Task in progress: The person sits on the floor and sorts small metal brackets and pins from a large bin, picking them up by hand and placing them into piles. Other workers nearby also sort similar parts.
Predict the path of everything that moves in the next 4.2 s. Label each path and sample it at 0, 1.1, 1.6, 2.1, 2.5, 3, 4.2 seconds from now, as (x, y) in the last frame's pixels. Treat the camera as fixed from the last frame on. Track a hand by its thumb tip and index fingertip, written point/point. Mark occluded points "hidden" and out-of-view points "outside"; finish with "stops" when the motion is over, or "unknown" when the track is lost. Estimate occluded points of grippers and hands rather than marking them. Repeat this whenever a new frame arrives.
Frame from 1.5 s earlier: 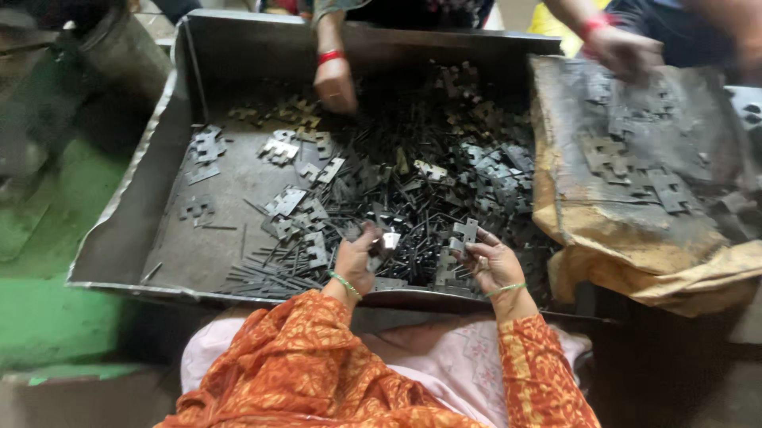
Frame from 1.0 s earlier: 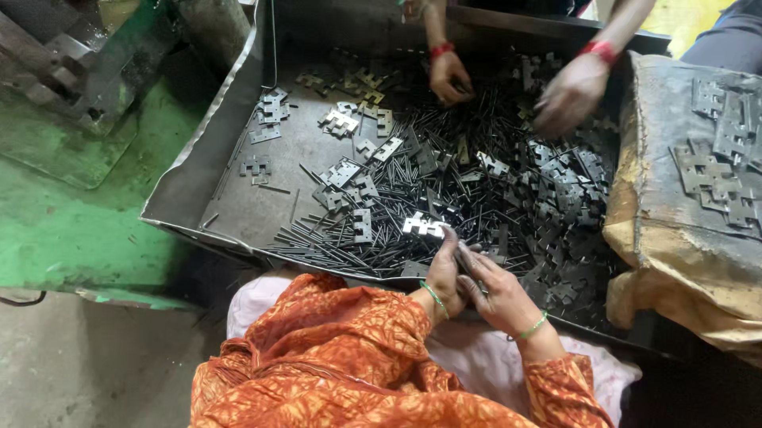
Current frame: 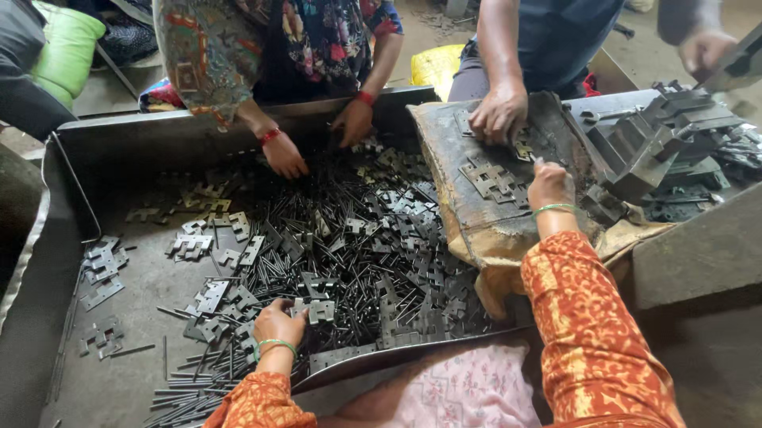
steel hinge leaf: (542, 169) (529, 178) (529, 178) (529, 178) (529, 178) (529, 178) hidden
steel hinge leaf: hidden (389, 287) (393, 287) (399, 288) (357, 315) (375, 288) (384, 269)
shiny hinge leaf: hidden hidden hidden (307, 317) (347, 310) hidden hidden
left hand: (307, 309)/(289, 304) (347, 290)/(343, 287) (355, 299)/(346, 292) (298, 283)/(301, 281) (325, 294)/(354, 290) (290, 314)/(284, 280) (226, 345)/(179, 316)
right hand: (539, 163)/(538, 166) (387, 300)/(397, 290) (396, 320)/(385, 300) (407, 289)/(406, 278) (362, 327)/(350, 306) (384, 298)/(382, 281) (387, 271)/(386, 254)

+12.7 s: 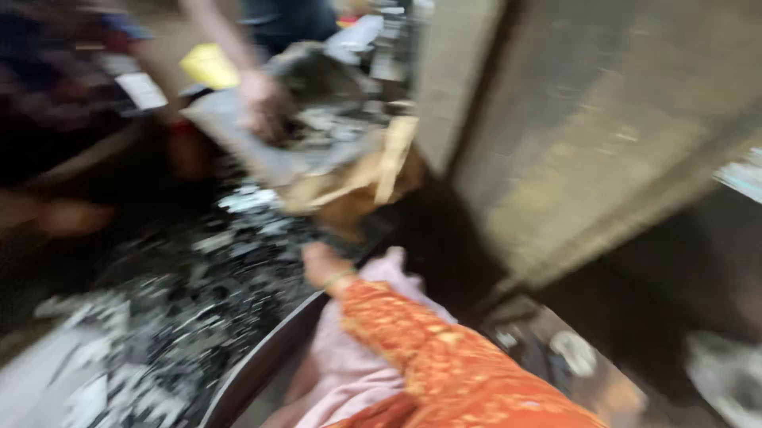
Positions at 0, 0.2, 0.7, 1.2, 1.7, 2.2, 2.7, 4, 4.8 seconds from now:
steel hinge leaf: hidden hidden (307, 255) (306, 256) (305, 257) (306, 256) (304, 255) (288, 189) hidden
left hand: (201, 398)/(166, 399) (169, 414)/(127, 419) (152, 419)/(120, 420) (157, 411)/(118, 414) (153, 408)/(117, 411) (145, 408)/(111, 411) (128, 422)/(108, 419) (132, 425)/(113, 423) (152, 421)/(127, 424)
right hand: (311, 260)/(305, 256) (310, 253)/(302, 242) (318, 252)/(306, 241) (321, 256)/(307, 244) (321, 257)/(307, 246) (321, 256)/(307, 245) (320, 255)/(304, 245) (299, 197)/(286, 183) (270, 265)/(259, 258)

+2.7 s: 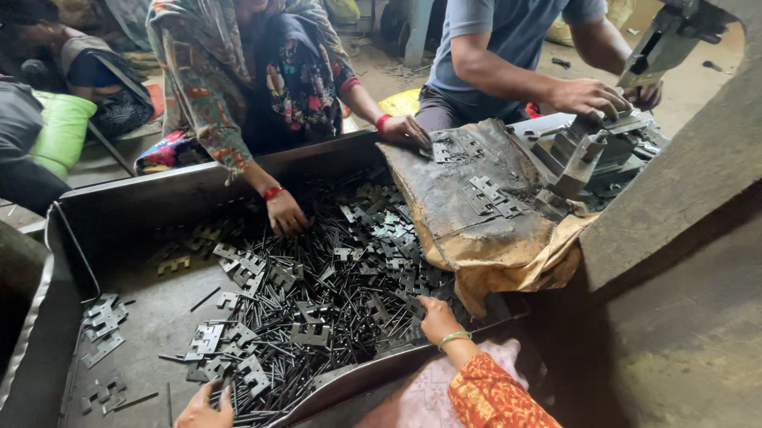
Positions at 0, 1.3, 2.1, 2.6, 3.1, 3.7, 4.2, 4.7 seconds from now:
steel hinge leaf: (416, 307) (436, 244) hidden hidden hidden hidden hidden hidden
left hand: (230, 379)/(219, 368) (230, 382)/(219, 373) (246, 390)/(228, 380) (273, 375)/(252, 361) (276, 397)/(260, 366) (265, 342)/(273, 344) (317, 354)/(305, 348) (313, 349)/(313, 342)
right hand: (430, 313)/(419, 296) (442, 255)/(437, 238) (388, 303)/(381, 292) (384, 316)/(380, 298) (360, 293)/(355, 277) (397, 315)/(371, 291) (392, 316)/(390, 303) (406, 282)/(404, 279)

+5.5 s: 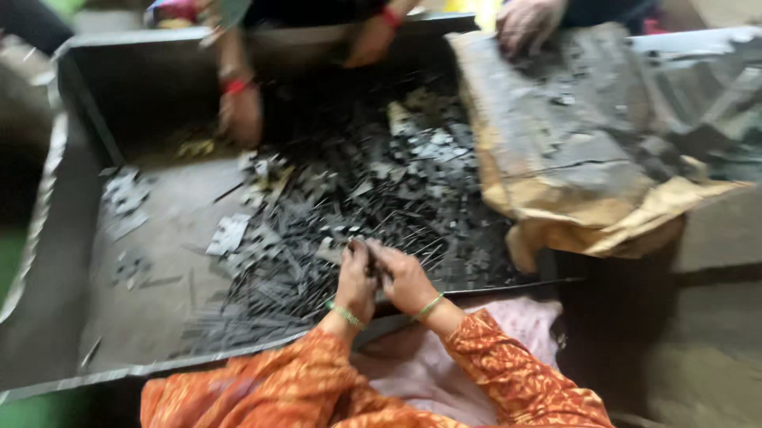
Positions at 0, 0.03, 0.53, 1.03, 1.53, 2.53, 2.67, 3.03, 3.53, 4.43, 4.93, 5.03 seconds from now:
steel hinge leaf: (371, 258) (377, 252) (570, 131) (578, 149) (578, 149) hidden hidden hidden hidden hidden hidden hidden
brownish hinge leaf: hidden hidden hidden hidden (435, 212) (402, 235) (366, 254) (389, 236) (604, 129) (575, 150) stops
shiny hinge leaf: hidden hidden hidden hidden hidden (293, 268) (351, 270) hidden hidden hidden hidden hidden
steel hinge leaf: hidden hidden hidden hidden hidden hidden hidden hidden hidden (271, 250) (293, 268) (297, 272)
left hand: (364, 245)/(372, 238) (371, 246)/(376, 236) (349, 262)/(348, 254) (336, 231)/(342, 235) (344, 257)/(321, 262) (313, 256)/(309, 250) (335, 257)/(342, 252) (377, 249)/(369, 235) (349, 236)/(326, 229) (294, 262)/(282, 246) (331, 302)/(325, 289) (333, 298)/(328, 289)
right hand: (382, 263)/(370, 237) (387, 257)/(378, 233) (578, 139)/(576, 115) (435, 234)/(448, 218) (440, 215)/(444, 202) (419, 241)/(415, 223) (384, 264)/(378, 244) (403, 244)/(397, 226) (621, 137)/(620, 118) (463, 267)/(453, 260) (440, 243)/(439, 222) (442, 248)/(440, 223)

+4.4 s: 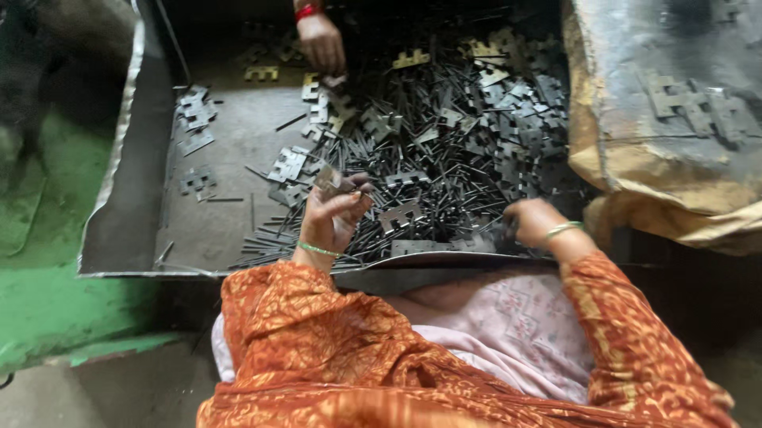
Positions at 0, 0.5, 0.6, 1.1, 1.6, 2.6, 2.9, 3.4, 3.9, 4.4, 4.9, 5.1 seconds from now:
steel hinge leaf: hidden (483, 193) (482, 198) (491, 195) (422, 222) (678, 55) (659, 72) (674, 79) hidden hidden hidden hidden
steel hinge leaf: (332, 182) (351, 203) (354, 207) (370, 226) (412, 218) hidden hidden hidden hidden hidden hidden hidden
dark hinge leaf: hidden hidden hidden hidden hidden (325, 195) (331, 205) (335, 207) (339, 208) (407, 215) hidden hidden
dark hinge leaf: hidden hidden hidden hidden hidden hidden hidden hidden (509, 195) (414, 210) (471, 197) (497, 178)
left hand: (353, 197)/(344, 179) (379, 243)/(374, 230) (381, 240)/(377, 231) (370, 202)/(374, 192) (394, 200)/(427, 204) (337, 207)/(327, 177) (318, 198)/(327, 172) (382, 248)/(375, 238) (365, 207)/(362, 205) (395, 197)/(418, 198) (400, 179)/(381, 177) (386, 176)/(373, 169)
right hand: (518, 230)/(507, 222) (501, 201)/(503, 179) (503, 206)/(505, 180) (504, 198)/(501, 188) (442, 261)/(424, 235) (686, 63)/(694, 48) (664, 65)/(664, 71) (493, 198)/(490, 193) (518, 192)/(513, 174) (421, 226)/(418, 198) (482, 211)/(480, 188) (508, 197)/(510, 176)

